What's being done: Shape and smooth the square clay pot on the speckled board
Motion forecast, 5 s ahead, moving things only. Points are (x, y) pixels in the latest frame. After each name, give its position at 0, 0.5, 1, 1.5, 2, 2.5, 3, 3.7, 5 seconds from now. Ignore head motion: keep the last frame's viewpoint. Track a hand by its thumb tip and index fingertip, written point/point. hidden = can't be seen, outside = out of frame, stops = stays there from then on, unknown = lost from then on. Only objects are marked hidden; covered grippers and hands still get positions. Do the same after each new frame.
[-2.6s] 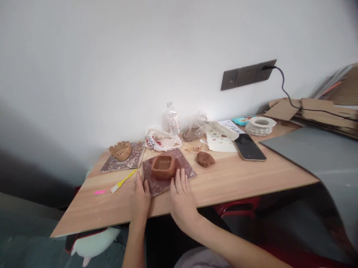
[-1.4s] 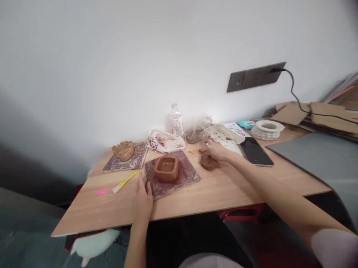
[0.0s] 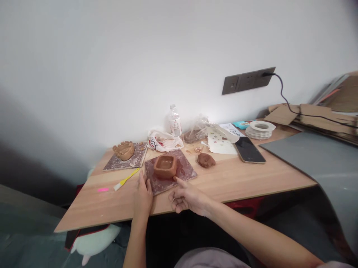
left hand: (147, 180)/(142, 170) (148, 181)/(142, 171) (148, 181)/(142, 171) (148, 181)/(142, 171) (148, 181)/(142, 171) (147, 182)/(141, 172) (155, 197)/(139, 184) (147, 193)/(131, 180) (145, 192)/(134, 180)
right hand: (175, 198)/(176, 179) (186, 173)/(171, 170) (183, 177)/(169, 181) (186, 176)/(175, 177) (201, 151)/(199, 153) (201, 150)/(198, 152) (179, 153)/(176, 153) (186, 159)/(179, 157) (173, 150)/(174, 144)

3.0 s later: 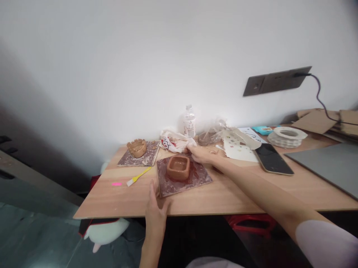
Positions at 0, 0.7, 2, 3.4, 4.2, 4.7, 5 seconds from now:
left hand: (167, 196)/(151, 181) (159, 191)/(143, 176) (157, 190)/(146, 177) (152, 185)/(145, 171) (155, 162)/(157, 150) stops
right hand: (192, 154)/(188, 153) (199, 161)/(192, 158) (186, 150)/(187, 145) (198, 167)/(196, 164) (220, 192)/(209, 184) (183, 193)/(193, 174) (175, 195)/(190, 176)

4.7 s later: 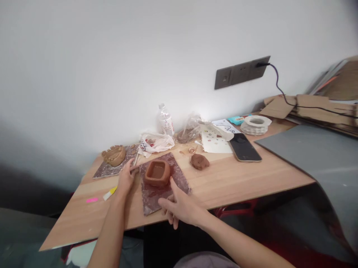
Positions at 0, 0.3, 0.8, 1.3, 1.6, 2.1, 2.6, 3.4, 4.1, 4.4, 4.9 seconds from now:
right hand: (160, 202)/(173, 177) (153, 205)/(170, 180) (151, 207)/(170, 184) (171, 185)/(164, 172) (169, 186)/(161, 178) (170, 187)/(163, 176) (178, 193)/(162, 185) (179, 181)/(163, 186) (157, 203)/(152, 181) (162, 204)/(161, 182) (159, 201)/(159, 179)

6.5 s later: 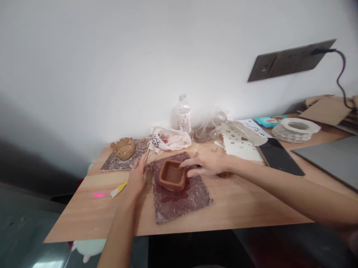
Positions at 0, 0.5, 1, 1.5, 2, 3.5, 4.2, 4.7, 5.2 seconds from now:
right hand: (187, 176)/(180, 167) (182, 156)/(179, 158) (166, 148)/(175, 164) (158, 154)/(165, 162) (154, 175)/(167, 176) (170, 169)/(177, 164) (180, 178)/(175, 162) (183, 179)/(174, 163) (183, 178)/(178, 169)

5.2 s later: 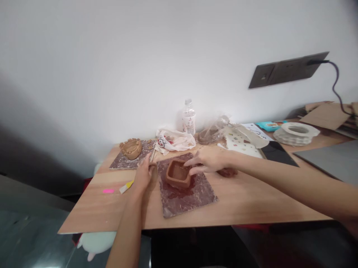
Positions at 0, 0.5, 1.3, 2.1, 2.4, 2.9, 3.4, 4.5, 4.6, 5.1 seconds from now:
left hand: (153, 166)/(152, 153) (154, 165)/(151, 152) (153, 166)/(151, 152) (154, 166)/(153, 153) (153, 169)/(151, 157) (154, 185)/(148, 173) (153, 186)/(148, 174) (157, 187)/(152, 174) stops
right hand: (189, 174)/(184, 167) (196, 192)/(187, 171) (193, 183)/(189, 164) (183, 182)/(185, 188) (183, 198)/(182, 200) (178, 206)/(177, 198) (180, 200)/(167, 195) unknown

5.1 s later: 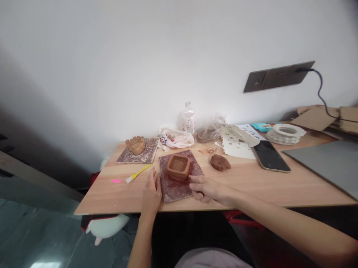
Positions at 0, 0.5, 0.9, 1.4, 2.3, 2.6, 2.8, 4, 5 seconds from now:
left hand: (159, 179)/(155, 168) (159, 180)/(155, 170) (152, 164)/(145, 153) (147, 163)/(128, 156) (146, 164)/(125, 157) (148, 163)/(131, 154) (149, 163)/(139, 151) stops
right hand: (186, 187)/(190, 186) (193, 166)/(190, 166) (202, 172)/(198, 167) (248, 147)/(289, 136) (251, 144)/(285, 135) (229, 148)/(228, 135) (200, 163)/(185, 161) (202, 170)/(183, 164) (171, 168)/(169, 160)

